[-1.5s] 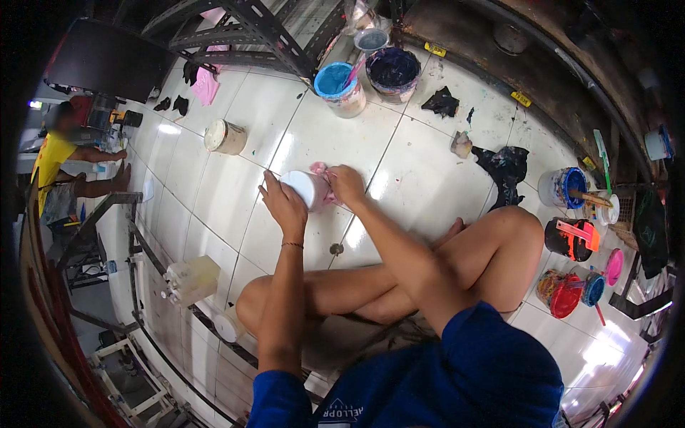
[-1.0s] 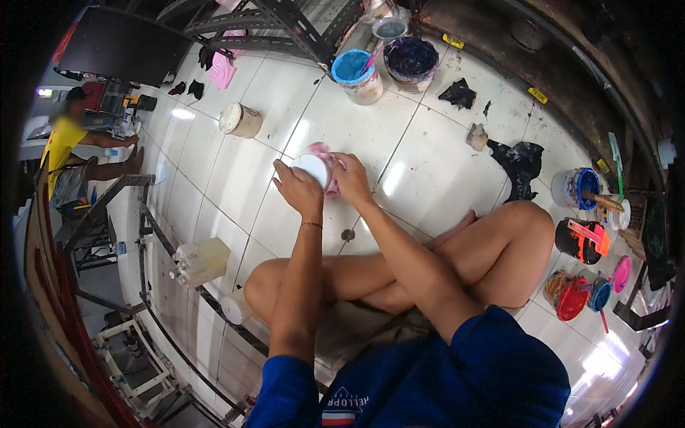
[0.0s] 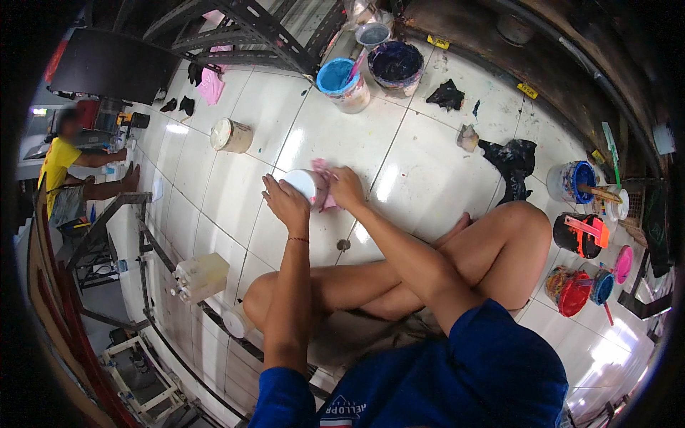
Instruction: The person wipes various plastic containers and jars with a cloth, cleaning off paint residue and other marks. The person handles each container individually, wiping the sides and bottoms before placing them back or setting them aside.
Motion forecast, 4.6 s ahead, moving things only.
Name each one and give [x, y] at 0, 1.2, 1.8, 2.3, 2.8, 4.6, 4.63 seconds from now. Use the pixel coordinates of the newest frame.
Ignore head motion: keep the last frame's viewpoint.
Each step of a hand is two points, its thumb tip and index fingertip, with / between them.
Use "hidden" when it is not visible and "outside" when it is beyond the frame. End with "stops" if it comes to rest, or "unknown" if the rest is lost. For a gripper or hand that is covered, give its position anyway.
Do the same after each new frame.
pink cloth: [325, 182] [315, 196] [335, 171] [321, 178] [343, 187] [330, 197] [329, 203]
pale lilac plastic jar with white lid: [307, 188] [300, 187] [296, 211] stops
left hand: [281, 181]/[269, 175] [280, 181]/[268, 171] [224, 210]/[244, 176] [236, 212]/[268, 151] [252, 194]/[289, 141] [314, 180]/[340, 161] [316, 178]/[343, 160]
right hand: [331, 177]/[329, 172] [319, 182]/[318, 174] [342, 148]/[332, 150] [346, 159]/[328, 140] [357, 199]/[353, 166] [345, 212]/[342, 192] [346, 214]/[344, 192]

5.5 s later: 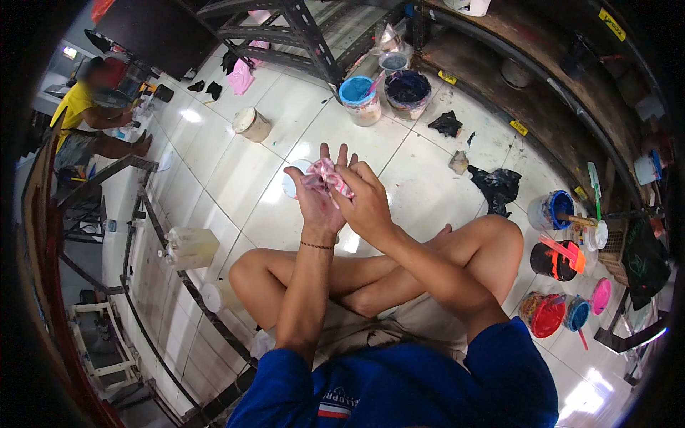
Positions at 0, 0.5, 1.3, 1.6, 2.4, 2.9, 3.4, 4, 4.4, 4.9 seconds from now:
pink cloth: [327, 179] [346, 172] [313, 171] [313, 176] [326, 188] [328, 199] [336, 154] [338, 175] [330, 182] [350, 184]
pale lilac plastic jar with white lid: [298, 181] [298, 181] [310, 195] [311, 193] [316, 189] [321, 187] [323, 180] [326, 182] [319, 180] [319, 177]
left hand: [287, 167]/[330, 143] [233, 164]/[259, 144] [304, 190]/[288, 188] [309, 187]/[296, 191] [313, 188]/[303, 200] [316, 186]/[312, 203] [318, 184]/[306, 198] [319, 172]/[317, 160] [314, 173]/[309, 161] [297, 172]/[296, 143]
right hand: [338, 185]/[338, 164] [347, 183]/[350, 174] [316, 177]/[314, 163] [314, 180]/[312, 170] [330, 200]/[325, 186] [331, 201]/[336, 193] [333, 155]/[340, 159] [342, 169]/[338, 168] [337, 182]/[335, 176] [353, 175]/[354, 178]

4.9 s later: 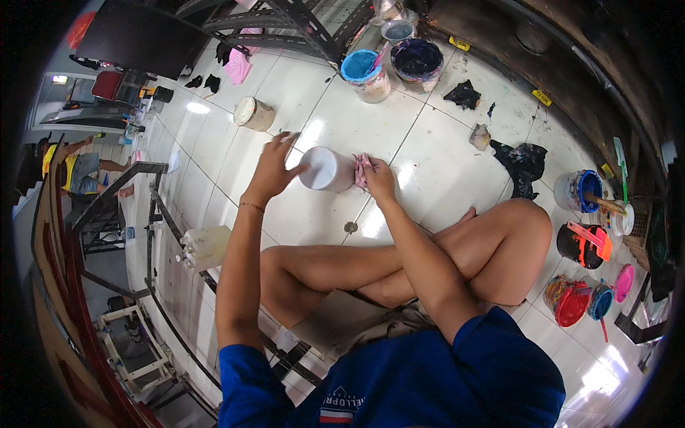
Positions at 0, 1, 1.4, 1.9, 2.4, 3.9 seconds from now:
pink cloth: [362, 170] [343, 179] [339, 179] [339, 180] [322, 173] [327, 178]
pale lilac plastic jar with white lid: [326, 170] [320, 176] [315, 178] [316, 177] [307, 174] [306, 182]
left hand: [302, 167]/[296, 137] [317, 193]/[298, 155] [319, 188]/[291, 159] [317, 186]/[289, 159] [318, 179]/[288, 169] [312, 175]/[282, 192]
right hand: [363, 161]/[366, 163] [345, 179]/[344, 173] [341, 177]/[341, 177] [340, 179]/[340, 175] [333, 177]/[328, 166] [326, 182]/[326, 169]

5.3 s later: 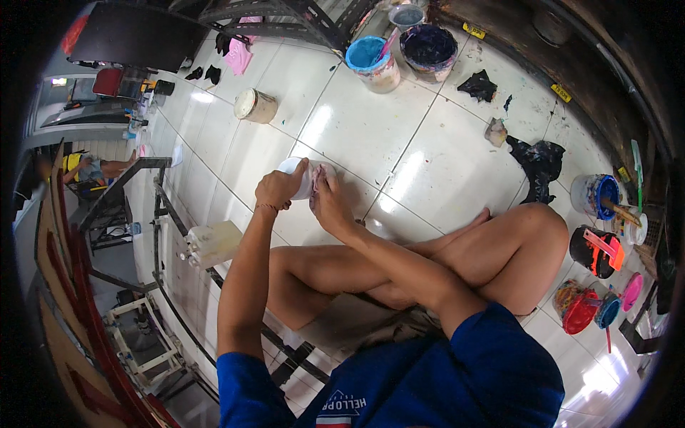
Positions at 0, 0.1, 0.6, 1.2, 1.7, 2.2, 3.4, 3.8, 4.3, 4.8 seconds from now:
pink cloth: [318, 181] [327, 179] [316, 185] [310, 162] [317, 159] [316, 161] [322, 169] [322, 152] [347, 144] [383, 133]
pale lilac plastic jar with white lid: [306, 179] [304, 180] [308, 176] [301, 168] [305, 170] [302, 168] [290, 166] [295, 166] [290, 195] [206, 237]
left hand: [307, 161]/[289, 197] [305, 160]/[288, 198] [299, 199]/[285, 155] [302, 193]/[281, 154] [303, 189]/[284, 155] [304, 188]/[281, 156] [275, 163]/[267, 166] [287, 175]/[264, 163] [269, 225]/[289, 164] [208, 256]/[180, 209]
right hand: [320, 194]/[324, 169] [322, 195]/[324, 171] [314, 195]/[321, 169] [317, 176]/[315, 154] [327, 175]/[319, 157] [326, 172]/[322, 161] [320, 160]/[317, 165] [314, 138]/[316, 151] [322, 137]/[309, 149] [373, 114]/[358, 120]

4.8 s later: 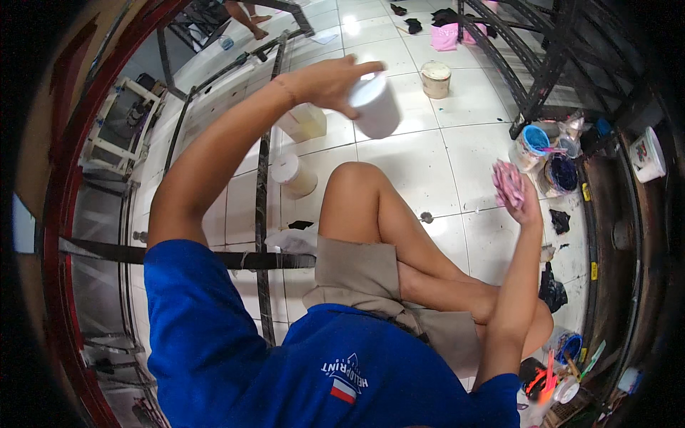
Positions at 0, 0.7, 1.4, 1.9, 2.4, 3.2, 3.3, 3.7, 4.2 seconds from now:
pink cloth: [508, 185] [493, 212] [492, 217] [483, 216] [484, 214] [456, 177] [456, 173] [467, 157] [455, 139]
pale lilac plastic jar with white lid: [374, 105] [277, 159] [331, 132] [334, 144] stops
cream plastic jar with white lid: [293, 177] [293, 177] [293, 177] [290, 177] [370, 164] [433, 169] [435, 168] [446, 164] [449, 164]
left hand: [350, 116]/[378, 69] [272, 163]/[263, 131] [328, 143]/[325, 105] [291, 153]/[284, 153] [360, 151]/[364, 159] [431, 164]/[422, 176] [433, 164]/[423, 179] [445, 166]/[433, 183] [442, 154]/[429, 167]
right hand: [516, 170]/[504, 164] [502, 198]/[492, 202] [500, 205]/[490, 210] [493, 203]/[482, 208] [492, 201]/[485, 204] [459, 172]/[458, 169] [456, 174]/[462, 167] [460, 169]/[473, 156] [454, 139]/[455, 146]

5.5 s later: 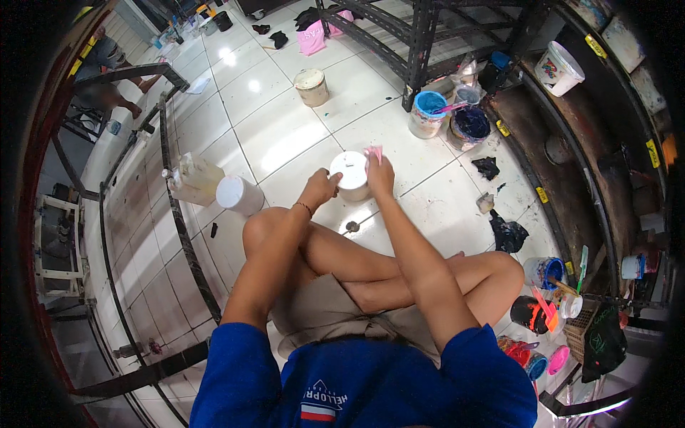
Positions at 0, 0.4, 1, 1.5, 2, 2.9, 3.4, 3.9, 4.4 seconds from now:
pink cloth: [374, 155] [423, 170] [421, 192] [429, 197] [427, 200] [419, 120] [395, 141] [357, 111] [456, 174]
cream plastic jar with white lid: [351, 175] [350, 171] [292, 183] [216, 157] [217, 165] [360, 121] [339, 125] [347, 175] [215, 166]
left hand: [340, 175]/[328, 177] [367, 181]/[353, 145] [298, 192]/[289, 155] [219, 160]/[203, 126] [217, 163]/[198, 141] [344, 126]/[317, 85] [287, 116]/[316, 99] [319, 177]/[328, 101] [219, 170]/[203, 132]
right hand: [370, 152]/[373, 161] [425, 162]/[432, 162] [420, 183]/[428, 177] [427, 186]/[436, 183] [423, 186]/[430, 180] [420, 119]/[409, 114] [406, 98]/[375, 102] [374, 97]/[358, 102] [459, 154]/[449, 159]

